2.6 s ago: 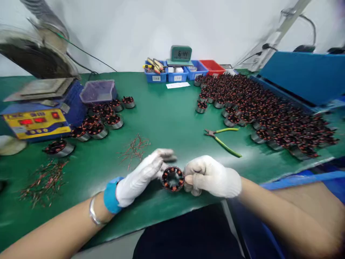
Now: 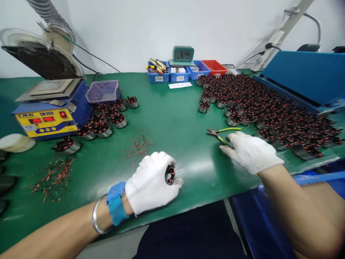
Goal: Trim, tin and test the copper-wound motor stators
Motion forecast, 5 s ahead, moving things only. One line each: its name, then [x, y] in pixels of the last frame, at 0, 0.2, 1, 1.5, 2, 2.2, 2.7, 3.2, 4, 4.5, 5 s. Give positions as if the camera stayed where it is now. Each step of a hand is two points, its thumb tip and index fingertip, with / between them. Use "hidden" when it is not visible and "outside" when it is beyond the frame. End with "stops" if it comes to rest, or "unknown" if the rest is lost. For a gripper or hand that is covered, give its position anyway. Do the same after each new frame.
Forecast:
green-handled cutting pliers: [222, 135] [212, 139] [209, 144] [204, 181] [198, 180] [196, 180] [207, 161] [207, 161] [194, 170] [210, 161] [218, 154]
copper-wound motor stator: [169, 174] [169, 173] [168, 172] [169, 169] [169, 169] [169, 169] [160, 175] [219, 124] [224, 119] stops
copper-wound motor stator: [119, 120] [119, 120] [119, 120] [119, 120] [119, 120] [119, 120] [119, 120] [119, 120] [117, 122] [178, 182] [177, 181]
left hand: [175, 178]/[173, 167] [170, 174]/[173, 172] [178, 171]/[174, 166] [173, 167]/[173, 170] [173, 166]/[171, 169] [174, 166]/[172, 169] [147, 147]/[151, 136] [164, 152]/[159, 139] [124, 127]/[121, 123] [158, 182]/[179, 173] [188, 193]/[179, 151]
right hand: [223, 145]/[230, 144] [210, 153]/[215, 145] [213, 153]/[207, 135] [208, 191]/[186, 164] unknown

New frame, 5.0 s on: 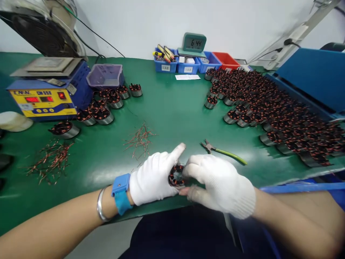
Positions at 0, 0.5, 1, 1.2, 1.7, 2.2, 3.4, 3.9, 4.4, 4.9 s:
copper-wound motor stator: [178, 176] [178, 177] [184, 176] [182, 172] [176, 172] [174, 170] [172, 172] [174, 171] stops
left hand: [188, 189]/[182, 145] [189, 204]/[190, 153] [192, 201]/[193, 155] [186, 183]/[182, 143] [179, 183]/[177, 139] [181, 177]/[175, 137] [175, 182]/[177, 136] [177, 179]/[173, 135] [181, 180]/[180, 147] [180, 180]/[180, 144]
right hand: [183, 193]/[186, 177] [208, 187]/[189, 153] [197, 180]/[201, 176] [198, 162]/[203, 174] [187, 176]/[191, 176] [190, 159]/[189, 152] [186, 158]/[189, 161] [181, 181]/[175, 157] [192, 171]/[194, 173] [191, 164]/[183, 153]

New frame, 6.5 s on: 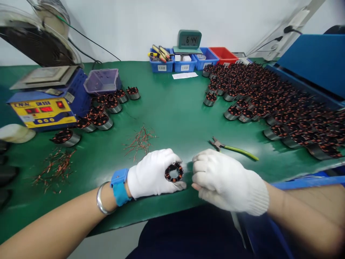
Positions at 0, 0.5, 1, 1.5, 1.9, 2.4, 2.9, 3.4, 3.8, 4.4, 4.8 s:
left hand: [185, 185]/[179, 168] [179, 181]/[183, 168] [181, 176]/[182, 169] [182, 177]/[181, 172] [183, 173]/[181, 171] [178, 177]/[180, 173] [184, 178]/[181, 176] [179, 180]/[181, 178] [180, 182]/[183, 180] [178, 180]/[182, 177] [180, 180]/[182, 165]
right hand: [194, 188]/[200, 188] [202, 172]/[202, 176] [197, 166]/[196, 153] [205, 173]/[204, 174] [190, 159]/[190, 156] [191, 163]/[193, 169] [190, 165]/[190, 167] [189, 179]/[185, 181] [198, 181]/[191, 174] [177, 183]/[186, 185] [181, 180]/[185, 186]

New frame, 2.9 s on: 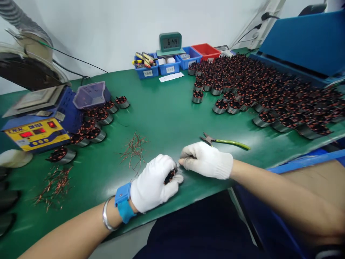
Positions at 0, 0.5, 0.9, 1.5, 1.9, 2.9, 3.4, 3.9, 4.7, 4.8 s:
copper-wound motor stator: [170, 174] [171, 176] [171, 179] [170, 179] [170, 175] [170, 180] [170, 179] [169, 179] [170, 171] [169, 162]
left hand: [178, 177]/[175, 176] [174, 180]/[175, 178] [174, 182]/[177, 179] [173, 180]/[175, 177] [175, 180]/[174, 166] [172, 182]/[173, 179] [172, 180]/[173, 178] [171, 181]/[172, 176] [173, 170]/[177, 169] [175, 176]/[176, 159]
right hand: [182, 164]/[183, 166] [183, 178]/[181, 180] [192, 178]/[185, 172] [171, 183]/[181, 184] [176, 180]/[180, 185] [173, 182]/[180, 184] [178, 162]/[185, 168] [169, 182]/[179, 184] [180, 172]/[184, 173] [180, 170]/[184, 170]

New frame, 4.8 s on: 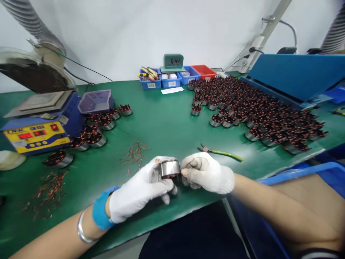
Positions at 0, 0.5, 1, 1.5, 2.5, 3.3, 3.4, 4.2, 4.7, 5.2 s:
green-handled cutting pliers: [215, 153] [215, 153] [215, 153] [215, 153] [215, 153] [214, 158] [213, 157] [189, 191] [187, 188] [197, 172]
copper-wound motor stator: [170, 170] [174, 176] [176, 178] [170, 173] [166, 183] [162, 177] [161, 176] [161, 173] [162, 174] [155, 180]
left hand: [176, 182]/[176, 167] [154, 159]/[167, 170] [173, 211]/[174, 208] [174, 201]/[176, 177] [177, 189]/[172, 168] [162, 177]/[166, 175] [163, 174]/[166, 175] [166, 170]/[165, 173] [166, 170]/[167, 173] [131, 152]/[138, 140]
right hand: [180, 177]/[184, 178] [183, 174]/[186, 174] [181, 175]/[184, 178] [179, 176]/[183, 177] [189, 166]/[185, 175] [225, 168]/[222, 154] [221, 163]/[220, 155] [190, 210]/[185, 202] [188, 201]/[183, 196] [172, 195]/[167, 164]

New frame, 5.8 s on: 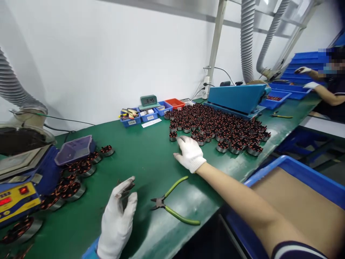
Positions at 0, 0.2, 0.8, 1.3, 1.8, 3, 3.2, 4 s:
green-handled cutting pliers: [170, 204] [170, 200] [192, 162] [200, 164] stops
copper-wound motor stator: [173, 136] [173, 136] [173, 136] [173, 136] [173, 136] [173, 136] [164, 221] [172, 219]
left hand: [135, 194]/[130, 180] [133, 192]/[129, 179] [209, 193]/[189, 166] [168, 187]/[150, 172] [164, 181]/[151, 164] [143, 256]/[120, 249] [164, 250]/[144, 228] [168, 228]/[155, 195]
right hand: [174, 157]/[177, 142] [170, 221]/[161, 186] [192, 167]/[189, 158] [161, 159]/[162, 144] [165, 164]/[164, 151] [177, 224]/[159, 191] [168, 224]/[165, 212] [155, 219]/[156, 203]

